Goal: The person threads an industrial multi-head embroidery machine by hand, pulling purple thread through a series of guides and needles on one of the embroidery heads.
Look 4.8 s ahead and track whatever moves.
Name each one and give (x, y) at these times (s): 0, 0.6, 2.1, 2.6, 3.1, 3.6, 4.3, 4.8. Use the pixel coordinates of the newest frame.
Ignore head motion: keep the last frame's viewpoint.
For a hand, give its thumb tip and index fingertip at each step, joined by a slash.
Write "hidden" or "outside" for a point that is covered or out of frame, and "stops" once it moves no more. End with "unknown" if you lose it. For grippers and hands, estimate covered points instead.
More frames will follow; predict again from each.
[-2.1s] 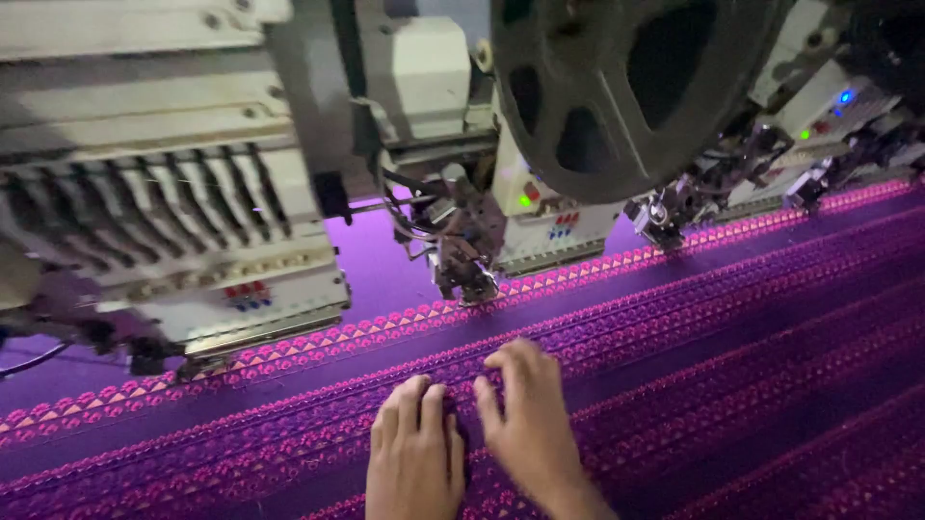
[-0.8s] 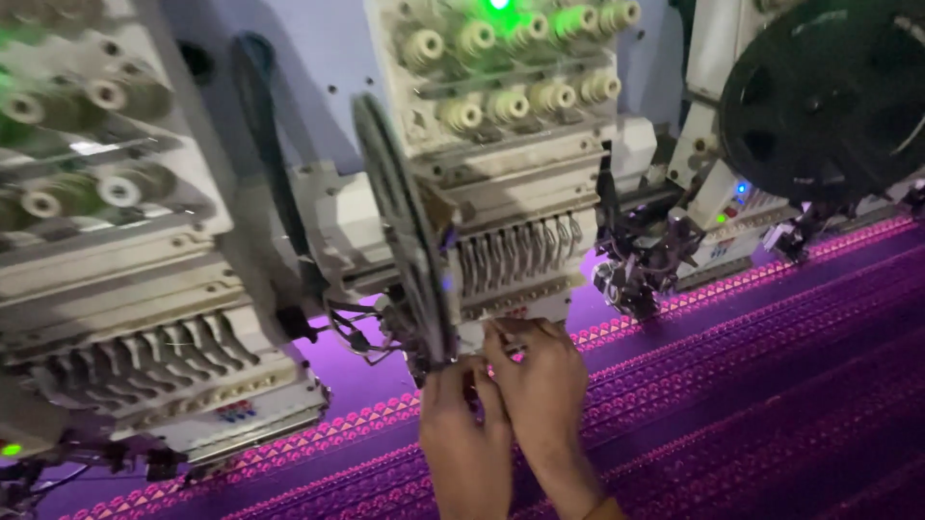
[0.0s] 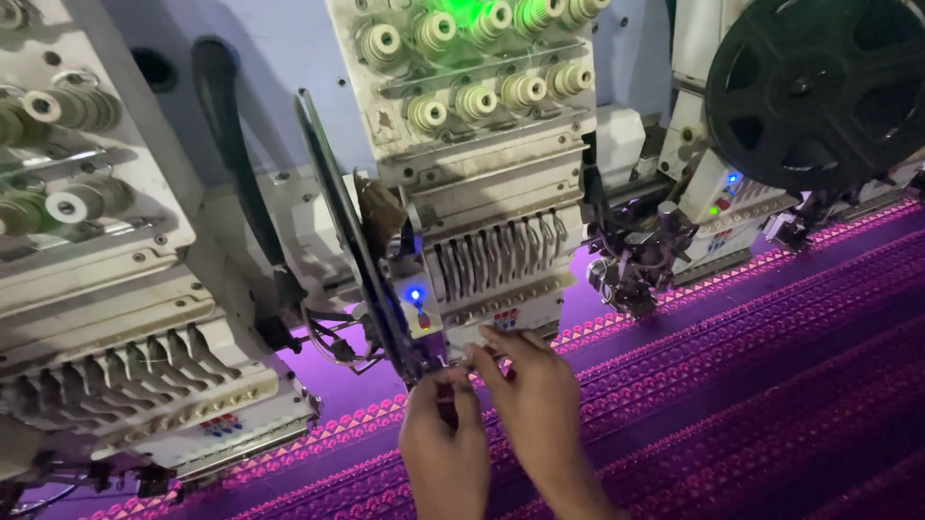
purple embroidery thread: (465, 361) (486, 366) (498, 407) (502, 374) (499, 364) (491, 353) (476, 336) (475, 347)
left hand: (461, 383)/(466, 377) (497, 448)/(526, 409) (516, 460)/(521, 485) (499, 389)/(507, 376) (489, 367)/(499, 362) (473, 352)/(487, 367) (456, 370)/(454, 355) (454, 390)/(454, 381)
right hand: (478, 349)/(481, 332) (510, 344)/(480, 352) (505, 393)/(503, 393) (516, 425)/(512, 353) (514, 368)/(503, 364) (506, 357)/(495, 349) (508, 330)/(504, 314) (508, 341)/(508, 316)

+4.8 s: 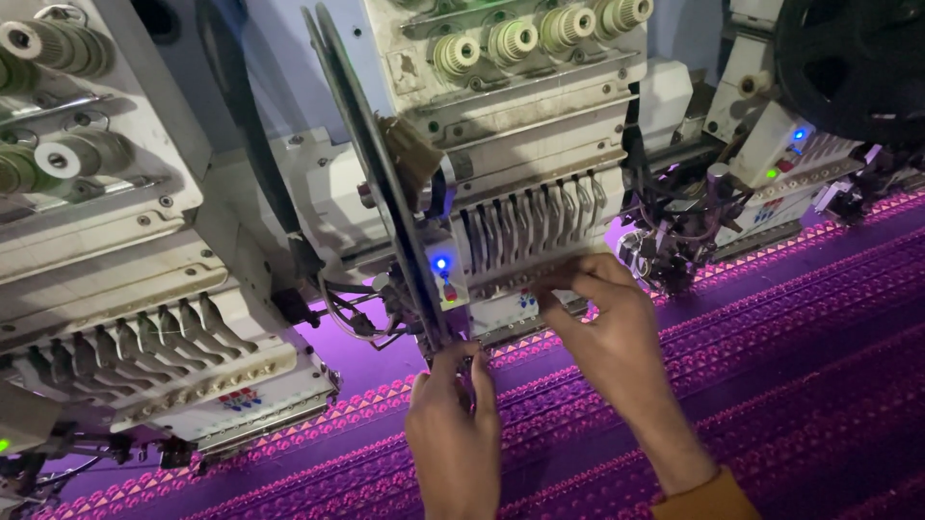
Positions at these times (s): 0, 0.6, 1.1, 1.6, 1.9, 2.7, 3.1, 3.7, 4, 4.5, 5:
purple embroidery thread: (503, 316) (504, 321) (519, 294) (526, 292) (525, 290) hidden hidden hidden hidden hidden hidden
left hand: (481, 362)/(480, 352) (489, 368)/(492, 360) (506, 335)/(504, 305) (491, 330)/(503, 332) (487, 338)/(496, 351) (509, 317)/(525, 318) (504, 310)/(530, 315) (513, 311)/(529, 322) (504, 304)/(521, 320) (517, 305)/(528, 317) (511, 313)/(523, 324)
right hand: (539, 309)/(539, 283) (536, 309)/(536, 288) (536, 306)/(536, 290) (541, 310)/(546, 292) (540, 308)/(545, 287) (545, 305)/(545, 281) (563, 311)/(551, 283) (546, 309)/(550, 290) (547, 309)/(551, 289) (551, 304)/(552, 289) (553, 305)/(548, 291)

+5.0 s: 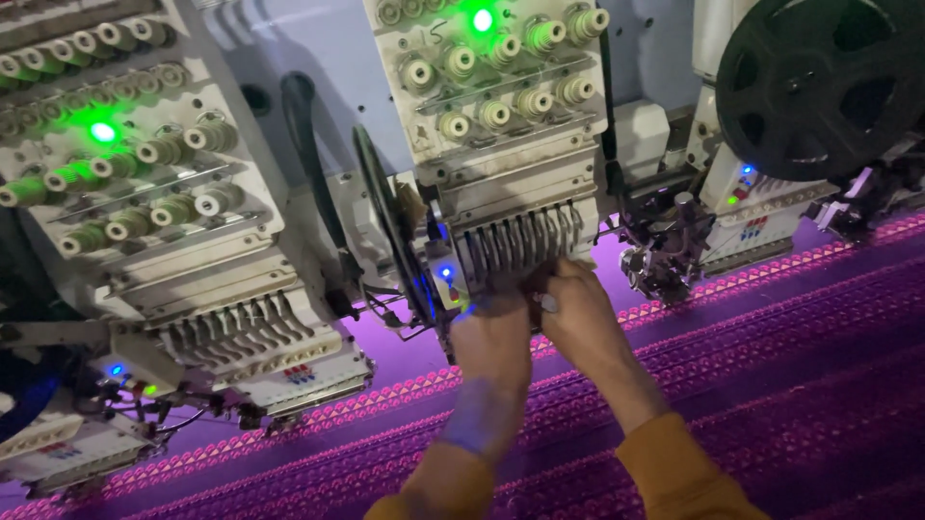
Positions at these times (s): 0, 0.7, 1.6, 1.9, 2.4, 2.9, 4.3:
purple embroidery thread: hidden (505, 310) (494, 343) (494, 325) (472, 349) (476, 344) (490, 336)
small metal thread snips: (546, 302) (540, 300) (517, 379) (547, 313) (539, 307) (530, 301) hidden
left hand: (497, 308)/(507, 318) (497, 340)/(502, 337) (498, 367)/(483, 363) (478, 375)/(468, 370) (462, 417)/(457, 399) (467, 403)/(465, 390) (488, 341)/(494, 349)
right hand: (532, 304)/(530, 293) (524, 305)/(515, 284) (515, 380)/(491, 356) (521, 315)/(520, 298) (491, 310)/(498, 298) (484, 325)/(499, 316) (504, 351)/(490, 334)

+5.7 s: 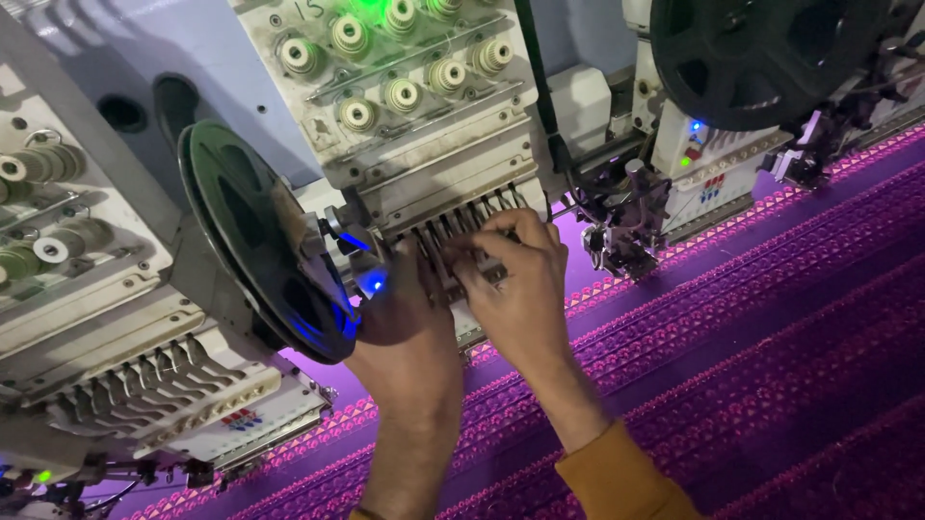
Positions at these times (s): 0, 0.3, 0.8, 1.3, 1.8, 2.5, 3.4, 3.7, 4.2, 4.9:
purple embroidery thread: (437, 256) (438, 254) (433, 255) (432, 257) (434, 259) (432, 260) (427, 258) (426, 260) (425, 288) (445, 307)
left hand: (419, 258)/(422, 260) (423, 258)/(425, 263) (427, 260)/(431, 261) (426, 266)/(428, 258) (424, 266)/(426, 258) (425, 269)/(423, 258) (426, 267)/(428, 271) (423, 258)/(427, 270) (458, 322)/(432, 300) (451, 323)/(449, 333)
right hand: (458, 259)/(457, 251) (458, 262)/(458, 252) (458, 264)/(461, 260) (456, 266)/(458, 263) (460, 268)/(467, 265) (459, 272)/(462, 264) (446, 265)/(450, 260) (443, 269)/(446, 259) (467, 312)/(421, 262) (451, 306)/(449, 292)

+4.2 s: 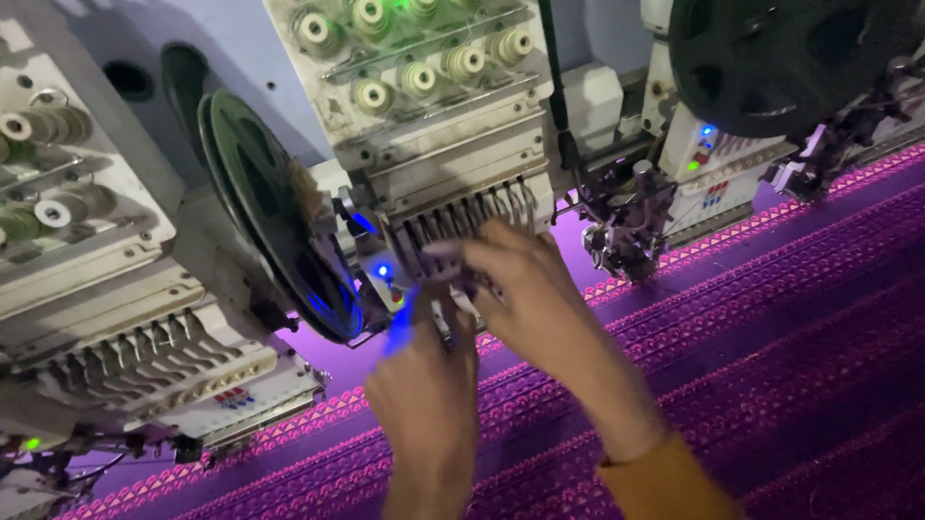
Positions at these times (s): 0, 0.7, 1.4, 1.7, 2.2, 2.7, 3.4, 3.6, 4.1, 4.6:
purple embroidery thread: (431, 274) (447, 296) (443, 314) (441, 322) (467, 368) (462, 338) (454, 338) stops
left hand: (461, 310)/(436, 287) (451, 312)/(449, 321) (441, 307)/(437, 338) (443, 316)/(436, 341) (465, 376)/(487, 358) (465, 347)/(463, 353) (465, 339)/(465, 355) (462, 338)/(462, 350) (455, 342)/(459, 358) (457, 339)/(464, 346)
right hand: (471, 301)/(428, 248) (454, 294)/(452, 280) (455, 305)/(451, 289) (450, 308)/(448, 299) (464, 370)/(465, 366) (457, 327)/(458, 326) (452, 330)/(448, 327) (455, 331)/(451, 327) (456, 332)/(459, 333) (455, 335)/(460, 329)

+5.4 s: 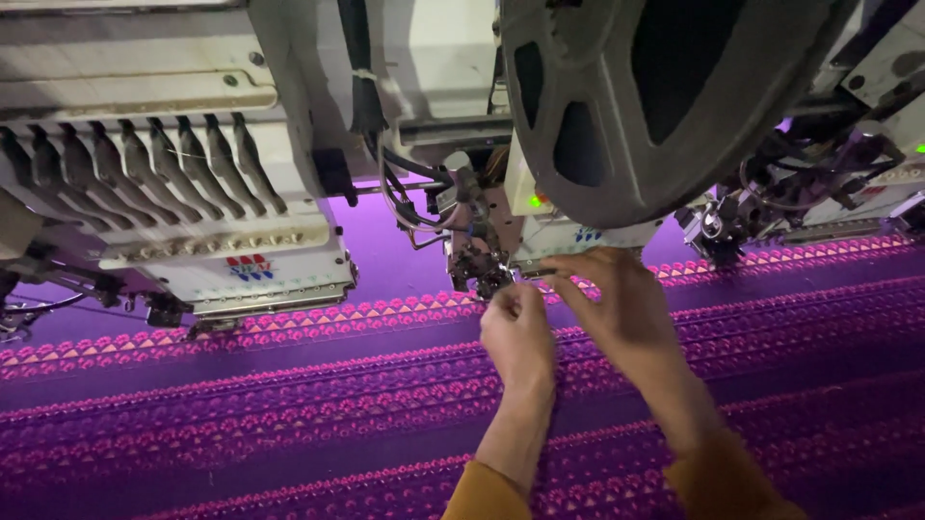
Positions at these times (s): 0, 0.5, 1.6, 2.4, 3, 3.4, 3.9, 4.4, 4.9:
left hand: (531, 291)/(533, 295) (592, 455)/(588, 438) outside outside outside (368, 457)/(384, 492) (438, 422)/(444, 457) (450, 409)/(458, 442) (440, 370)/(442, 421)
right hand: (550, 278)/(543, 265) (563, 300)/(539, 304) unknown

